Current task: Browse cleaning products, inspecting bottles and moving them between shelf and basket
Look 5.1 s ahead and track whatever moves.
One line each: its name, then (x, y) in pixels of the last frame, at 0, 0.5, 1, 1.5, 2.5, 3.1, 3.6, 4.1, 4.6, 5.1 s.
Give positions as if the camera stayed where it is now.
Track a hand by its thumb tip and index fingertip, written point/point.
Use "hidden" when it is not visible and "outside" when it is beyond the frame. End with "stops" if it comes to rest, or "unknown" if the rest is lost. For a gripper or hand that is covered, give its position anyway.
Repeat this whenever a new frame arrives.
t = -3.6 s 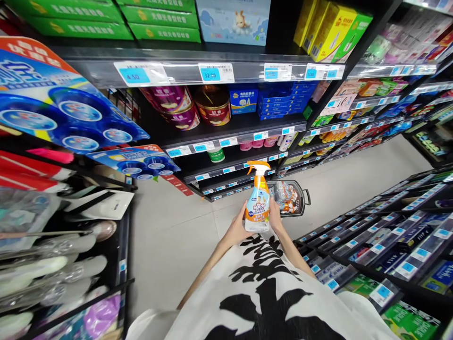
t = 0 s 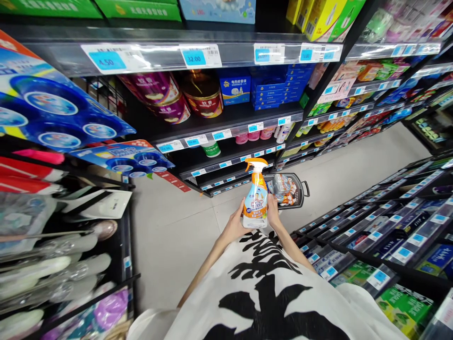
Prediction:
orange and blue spray bottle: (256, 196) (255, 196) (256, 194) (259, 192) (259, 206) (259, 207) (250, 214) (258, 211) (269, 208) (276, 205)
left hand: (254, 227)/(245, 197) (253, 226)/(243, 195) (254, 223)/(244, 196) (258, 219)/(246, 193) (243, 213)/(249, 212) (244, 214)/(245, 212) (233, 213)/(233, 216) (249, 216)/(252, 218) (279, 214)/(273, 210) (286, 210)/(279, 207)
right hand: (269, 193)/(260, 199) (268, 192)/(258, 197) (268, 192)/(261, 198) (267, 195)/(263, 196) (269, 192)/(256, 196) (271, 194)/(258, 194) (247, 214)/(250, 202) (253, 212)/(259, 211) (270, 215)/(275, 207) (278, 212)/(279, 199)

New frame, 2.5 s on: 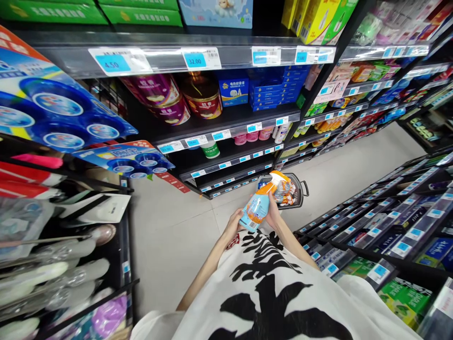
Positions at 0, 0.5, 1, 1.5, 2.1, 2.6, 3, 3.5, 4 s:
orange and blue spray bottle: (260, 204) (260, 205) (251, 212) (258, 210) (269, 206) (276, 203) (270, 199) (258, 198) (248, 225)
left hand: (244, 211)/(250, 211) (245, 212)/(246, 210) (233, 212)/(234, 215) (250, 214)/(253, 217) (279, 212)/(273, 209) (286, 208)/(279, 206) (282, 201)/(276, 199) (267, 195)/(267, 191) (256, 225)/(256, 223)
right hand: (269, 190)/(256, 194) (272, 191)/(258, 192) (248, 212)/(251, 200) (253, 211)/(260, 210) (270, 213)/(275, 205) (278, 210)/(279, 198) (273, 210)/(274, 201) (259, 205)/(260, 200) (251, 226)/(252, 223)

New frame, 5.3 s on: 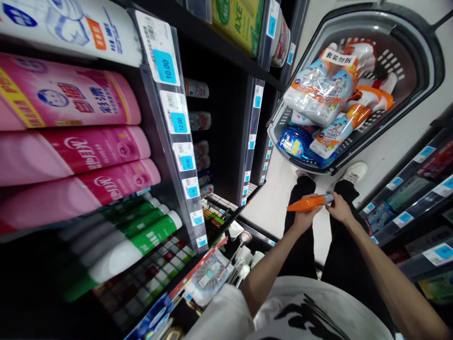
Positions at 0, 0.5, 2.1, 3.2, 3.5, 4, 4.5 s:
orange and blue spray bottle: (314, 201) (267, 177) hidden (203, 123) (203, 123) (203, 123) hidden
orange and blue spray bottle: (343, 127) (343, 127) (343, 127) (341, 128) (340, 141) (322, 220) hidden
left hand: (323, 206)/(317, 196) (265, 174)/(263, 173) unknown
right hand: (327, 206)/(326, 194) (324, 207)/(320, 202) (317, 223)/(314, 221) (324, 140)/(340, 137) (325, 155)/(333, 151) (309, 237)/(313, 222) unknown

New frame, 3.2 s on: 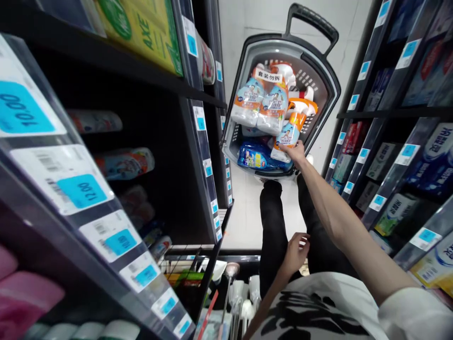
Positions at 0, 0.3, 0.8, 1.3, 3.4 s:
orange and blue spray bottle: (291, 132) (297, 144) (314, 221) hidden hidden
left hand: (309, 244)/(312, 239) (275, 231)/(275, 227) (304, 242)/(292, 227) outside unknown
right hand: (280, 145)/(292, 139) (288, 159)/(292, 153) (308, 242)/(304, 224) unknown

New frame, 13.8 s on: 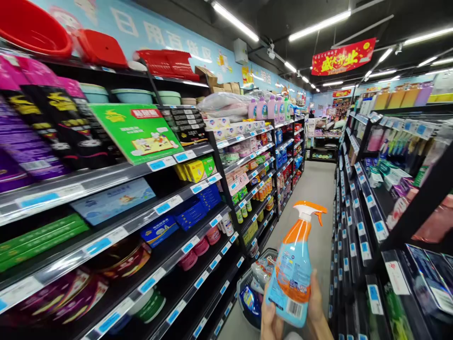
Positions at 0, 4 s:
orange and blue spray bottle: (293, 269) (277, 288)
left hand: (268, 302)/(278, 275) (295, 337)/(291, 336)
right hand: (310, 267)/(292, 251) (292, 287)/(269, 283)

